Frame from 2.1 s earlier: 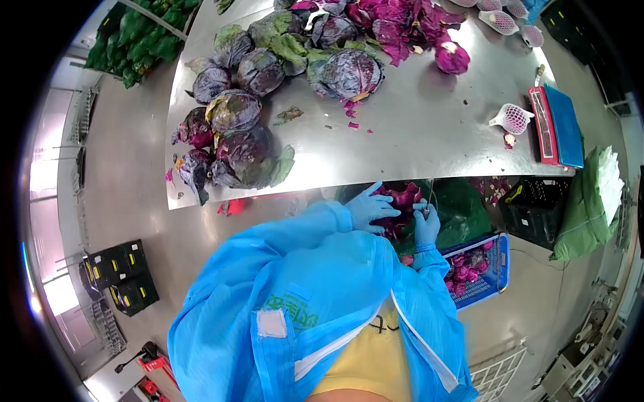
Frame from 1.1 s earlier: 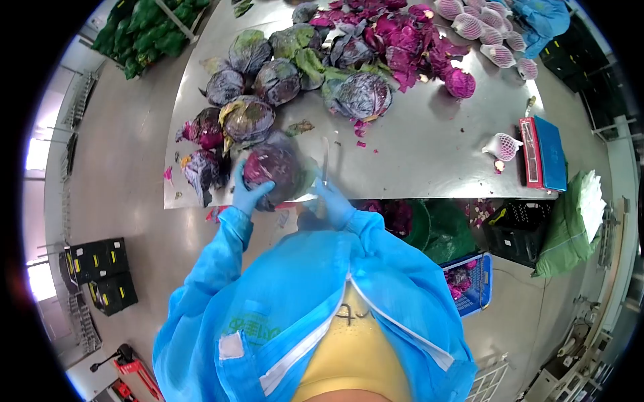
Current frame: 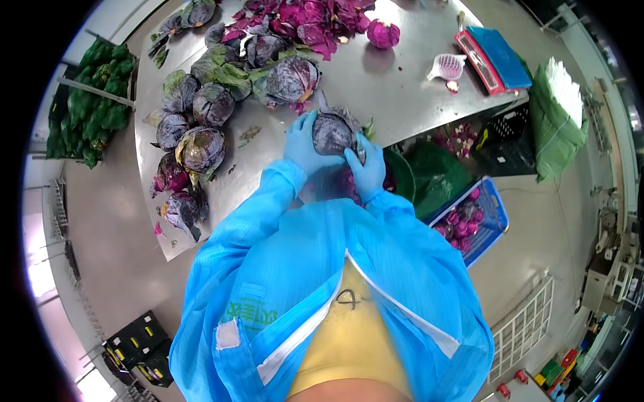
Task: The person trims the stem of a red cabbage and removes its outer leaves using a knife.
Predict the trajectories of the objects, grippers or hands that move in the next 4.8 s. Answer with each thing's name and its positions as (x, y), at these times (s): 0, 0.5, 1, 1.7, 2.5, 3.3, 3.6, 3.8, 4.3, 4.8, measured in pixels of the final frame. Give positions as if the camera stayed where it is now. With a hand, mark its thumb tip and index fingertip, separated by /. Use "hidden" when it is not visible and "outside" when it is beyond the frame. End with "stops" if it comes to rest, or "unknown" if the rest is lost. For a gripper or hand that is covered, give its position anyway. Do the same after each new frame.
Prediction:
red cabbage: (332, 134) (327, 148) (315, 161) (316, 161) (318, 158) (314, 157) (298, 161) (295, 162) (274, 160) (258, 162)
small knife: (357, 144) (345, 92) (398, 151) (334, 183) (336, 167) (340, 157) (337, 161) (327, 167) (338, 165) (374, 175)
left hand: (338, 160)/(312, 113) (332, 175)/(311, 127) (315, 193)/(295, 149) (314, 188)/(298, 134) (318, 182)/(304, 132) (314, 179)/(304, 129) (295, 191)/(282, 138) (300, 184)/(269, 145) (267, 165)/(239, 148) (248, 164)/(237, 160)
right hand: (346, 152)/(359, 137) (334, 117)/(352, 107) (382, 163)/(396, 158) (328, 192)/(341, 188) (341, 183)/(346, 178) (347, 181)/(356, 173) (335, 181)/(350, 154) (327, 186)/(335, 152) (333, 189)/(342, 171) (368, 195)/(374, 180)

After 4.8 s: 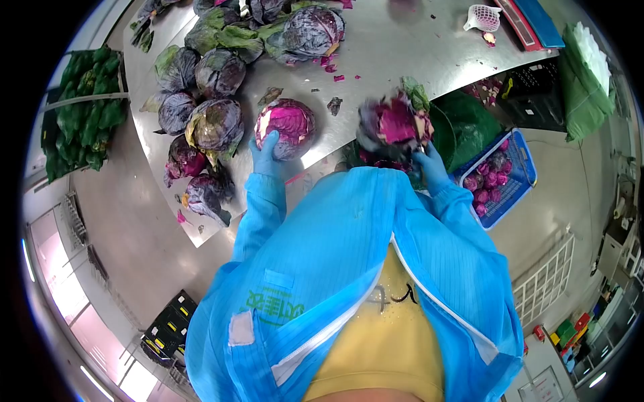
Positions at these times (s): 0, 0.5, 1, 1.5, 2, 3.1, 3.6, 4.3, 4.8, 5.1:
red cabbage: (286, 129) (346, 118) (356, 118) (340, 119) (316, 108) (353, 119) (340, 117) (335, 125) stops
small knife: (417, 133) (386, 110) (371, 98) (391, 80) (432, 107) (367, 88) (371, 92) (344, 101) (409, 108) (358, 100)
left hand: (276, 134)/(259, 129) (346, 137)/(317, 91) (364, 139)/(338, 91) (343, 143)/(319, 97) (328, 113)/(283, 99) (368, 143)/(340, 91) (353, 143)/(319, 95) (349, 149)/(311, 102) (343, 149)/(303, 104) (343, 150)/(302, 106)
right hand: (412, 155)/(416, 137) (390, 132)/(399, 116) (382, 119)/(385, 103) (380, 106)/(386, 99) (411, 123)/(418, 120) (375, 105)/(379, 99) (362, 96)/(369, 95) (347, 128)/(364, 107) (393, 113)/(401, 112) (343, 132)/(361, 111)

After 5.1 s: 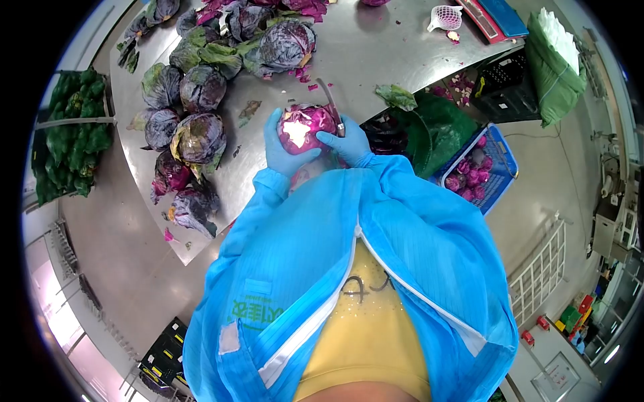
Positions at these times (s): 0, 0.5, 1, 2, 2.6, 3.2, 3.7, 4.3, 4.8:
red cabbage: (307, 130) (300, 132) (300, 134) (306, 132) (307, 132) (318, 130) (324, 128) (304, 127) (310, 131)
small knife: (331, 105) (356, 102) (337, 106) (347, 100) (361, 87) (320, 106) (341, 96) (367, 111) (348, 103)
left hand: (320, 151)/(279, 112) (311, 153)/(269, 120) (312, 154)/(270, 122) (317, 154)/(280, 112) (312, 159)/(283, 109) (327, 155)/(295, 111) (332, 155)/(304, 110) (314, 151)/(279, 116) (321, 152)/(283, 116)
right hand: (319, 135)/(335, 115) (334, 126)/(361, 111) (332, 133)/(337, 123) (339, 125)/(352, 112) (355, 108)/(362, 111) (331, 117)/(333, 102) (338, 103)/(343, 96) (348, 115)/(362, 105) (347, 126)/(353, 128)

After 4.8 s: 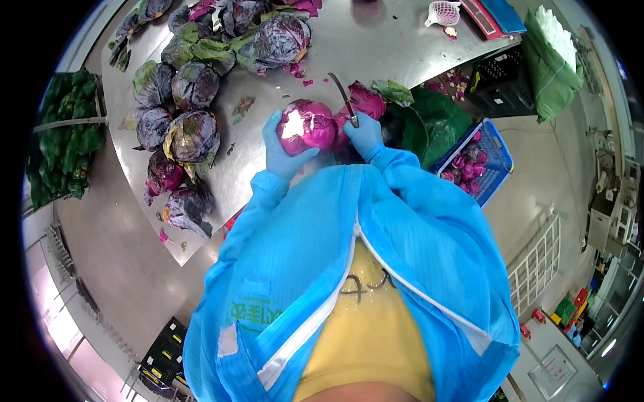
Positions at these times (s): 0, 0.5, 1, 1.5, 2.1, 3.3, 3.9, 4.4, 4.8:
red cabbage: (306, 128) (284, 129) (300, 126) (305, 123) (313, 128) (314, 135) (311, 133) (311, 130) (315, 135)
small knife: (344, 98) (352, 100) (331, 110) (310, 124) (323, 103) (316, 119) (307, 117) (333, 105) (354, 106)
left hand: (318, 149)/(278, 112) (284, 128)/(261, 124) (309, 138)/(270, 110) (322, 142)/(278, 104) (325, 154)/(284, 104) (329, 159)/(287, 118) (326, 154)/(282, 114) (331, 152)/(284, 116) (329, 157)/(286, 122)
right hand: (343, 122)/(349, 124) (350, 126)/(358, 126) (318, 128)/(320, 93) (327, 125)/(328, 113) (319, 121)/(325, 96) (333, 137)/(341, 104) (328, 128)/(327, 102) (339, 114)/(340, 99) (342, 114)/(348, 102)

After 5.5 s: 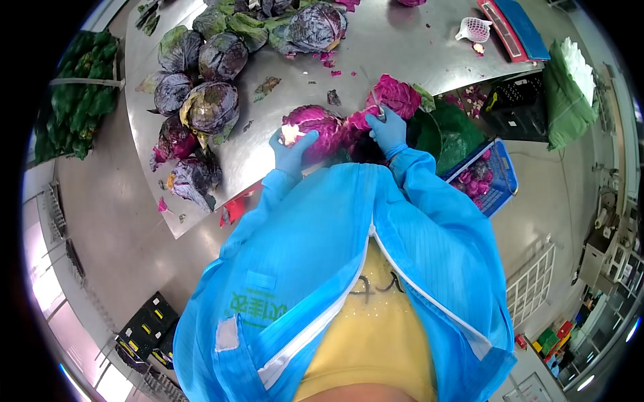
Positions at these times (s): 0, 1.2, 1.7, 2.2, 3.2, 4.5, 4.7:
red cabbage: (312, 133) (336, 116) (347, 109) (333, 121) (318, 116) (325, 110) (323, 110)
small knife: (376, 103) (353, 104) (353, 90) (361, 99) (330, 102) (355, 106) (333, 106)
left hand: (310, 133)/(281, 130) (345, 139)/(318, 92) (356, 128)/(328, 85) (340, 144)/(313, 99) (329, 130)/(297, 99) (333, 129)/(300, 96) (333, 130)/(300, 94)
right hand: (369, 115)/(374, 108) (358, 116)/(358, 100) (365, 101)/(366, 98) (351, 101)/(362, 99) (336, 137)/(343, 103) (344, 116)/(346, 95) (343, 120)/(343, 98)

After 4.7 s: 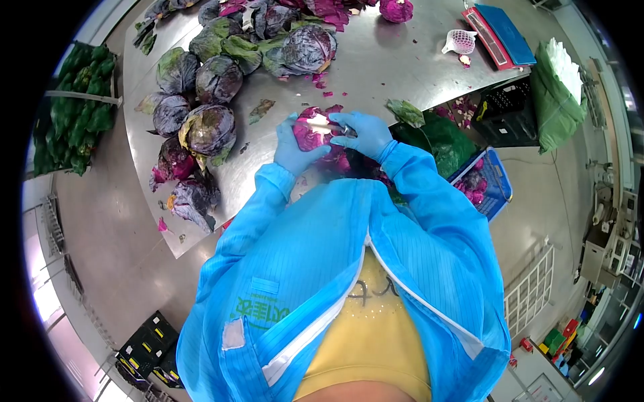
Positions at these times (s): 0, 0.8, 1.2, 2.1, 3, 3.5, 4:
red cabbage: (316, 131) (320, 135) (315, 135) (295, 152) (314, 139) (306, 143) (314, 146)
small knife: (326, 127) (357, 107) (380, 108) (325, 132) (351, 131) (342, 118) (348, 129)
left hand: (327, 150)/(294, 116) (323, 156)/(301, 117) (323, 150)/(296, 116) (302, 151)/(267, 146) (314, 153)/(300, 118) (306, 137)/(283, 136) (325, 152)/(287, 131)
right hand: (336, 141)/(335, 119) (342, 134)/(344, 130) (358, 126)/(361, 124) (318, 149)/(328, 139) (337, 145)/(349, 124) (339, 124)/(345, 118) (335, 142)/(343, 121)

